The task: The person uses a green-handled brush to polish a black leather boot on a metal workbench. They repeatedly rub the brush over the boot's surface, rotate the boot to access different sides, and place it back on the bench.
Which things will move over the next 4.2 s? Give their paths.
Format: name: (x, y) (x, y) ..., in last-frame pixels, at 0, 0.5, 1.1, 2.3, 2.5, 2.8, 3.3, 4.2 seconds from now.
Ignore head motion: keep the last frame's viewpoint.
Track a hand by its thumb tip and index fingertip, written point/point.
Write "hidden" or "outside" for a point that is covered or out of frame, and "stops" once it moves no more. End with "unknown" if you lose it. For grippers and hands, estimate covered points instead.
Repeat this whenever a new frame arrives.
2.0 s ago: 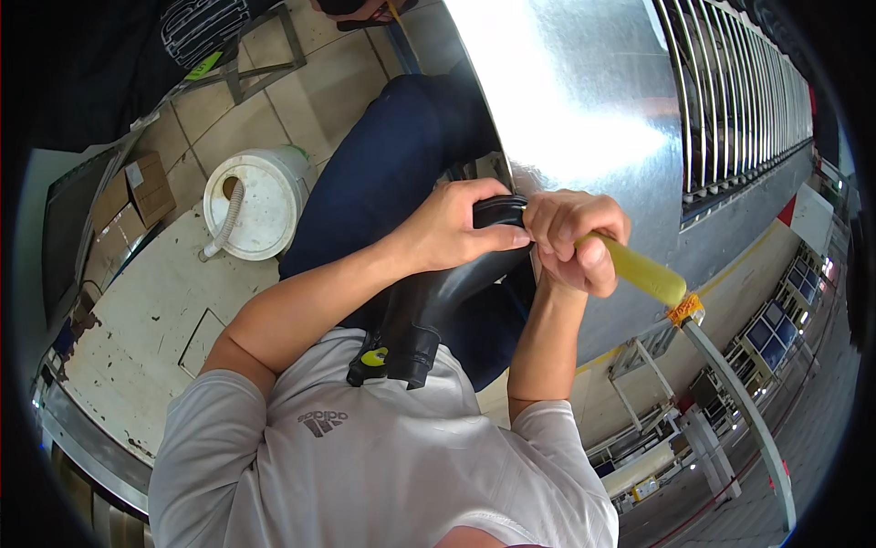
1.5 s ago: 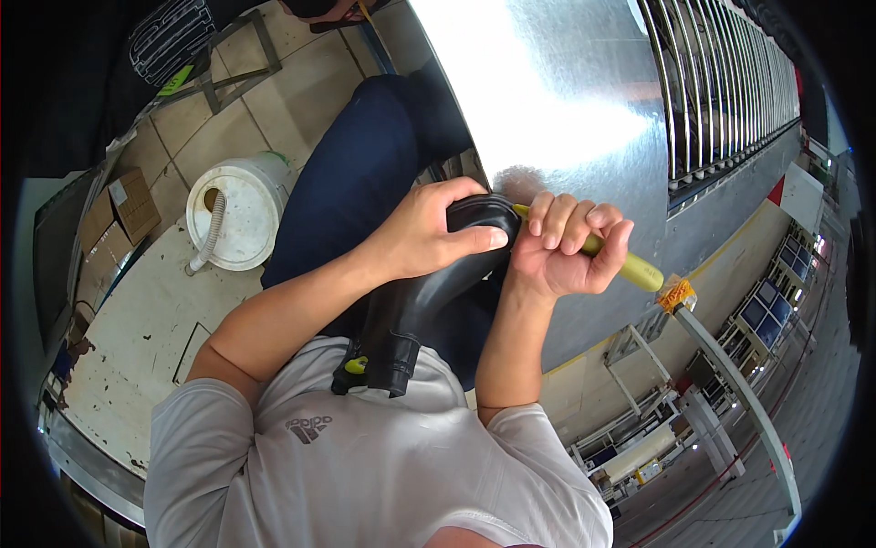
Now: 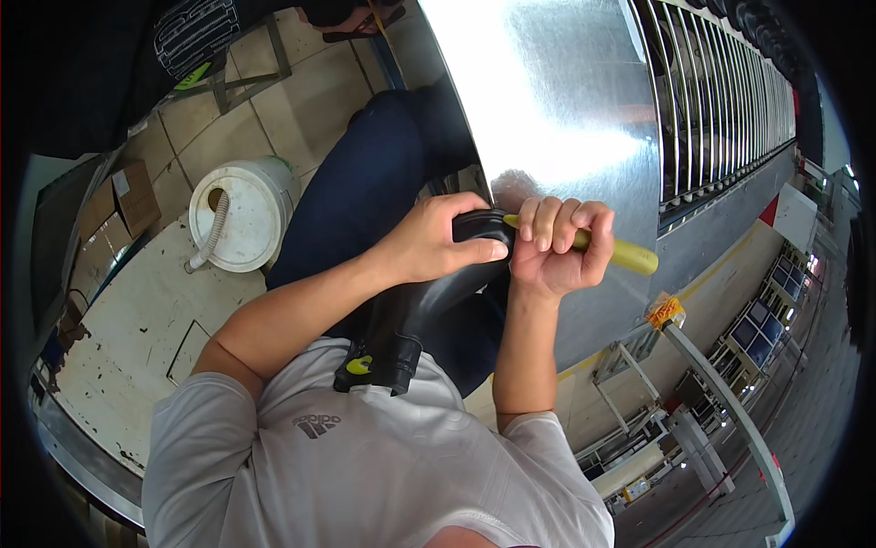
black leather boot: (416, 304) (417, 303) (414, 299) (425, 290) (401, 320) (428, 289) (415, 291) (418, 290)
green-handled brush: (584, 241) (583, 227) (588, 267) (607, 239) (489, 278) (609, 242) (588, 222) (589, 261)
left hand: (499, 253)/(489, 224) (498, 252)/(488, 225) (489, 249)/(485, 224) (488, 245)/(483, 221) (481, 246)/(479, 220) (480, 234)/(478, 209) (464, 228)/(466, 201) (474, 231)/(473, 210)
right hand: (603, 224)/(580, 228) (607, 205)/(580, 219) (608, 234)/(566, 240) (612, 228)/(575, 219) (482, 248)/(491, 229) (616, 223)/(582, 223) (564, 210)/(547, 216) (588, 240)/(565, 240)

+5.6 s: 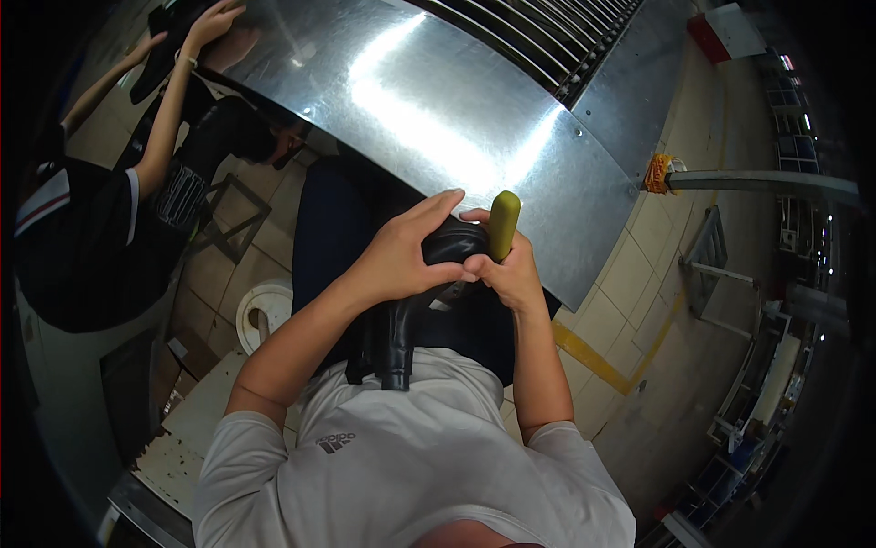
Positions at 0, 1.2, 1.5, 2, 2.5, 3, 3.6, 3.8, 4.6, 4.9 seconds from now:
black leather boot: (408, 307) (383, 318) (378, 316) (359, 318) (404, 264) (217, 255) hidden outside outside outside
green-handled brush: (501, 233) (515, 299) (512, 299) (504, 308) (515, 235) (527, 125) (545, 129) (547, 129) (548, 130) (554, 135)
left hand: (465, 277)/(464, 191) (297, 244)/(340, 254) (294, 242)/(338, 255) (264, 244)/(315, 251) (368, 311)/(350, 241) (204, 303)/(195, 278) unknown
right hand: (461, 255)/(469, 220) (497, 302)/(493, 277) (496, 305)/(492, 280) (480, 327)/(477, 284) (502, 217)/(491, 239) (515, 109)/(493, 111) (533, 104)/(524, 120) (542, 102)/(532, 117) (537, 107)/(528, 124) (544, 118)/(531, 124)

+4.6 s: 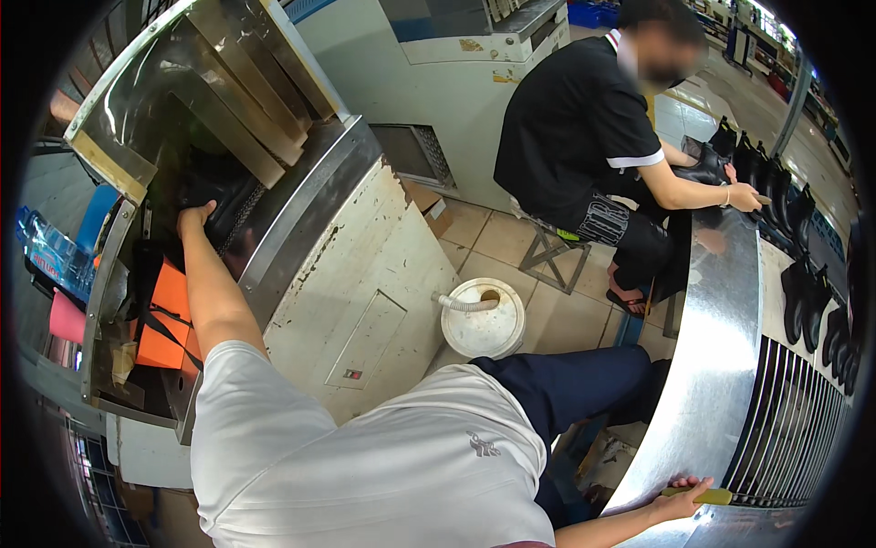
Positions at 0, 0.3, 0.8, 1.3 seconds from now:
black leather boot: (212, 185) (217, 153) hidden hidden
green-handled brush: (698, 495) (694, 501) (692, 502) (678, 487)
left hand: (217, 201)/(197, 219) (234, 171)/(215, 176) (434, 80)/(402, 68) (771, 290)/(766, 284)
right hand: (713, 478)/(699, 480) (706, 488)/(699, 482) (701, 483)/(696, 483) (676, 487)/(682, 489)

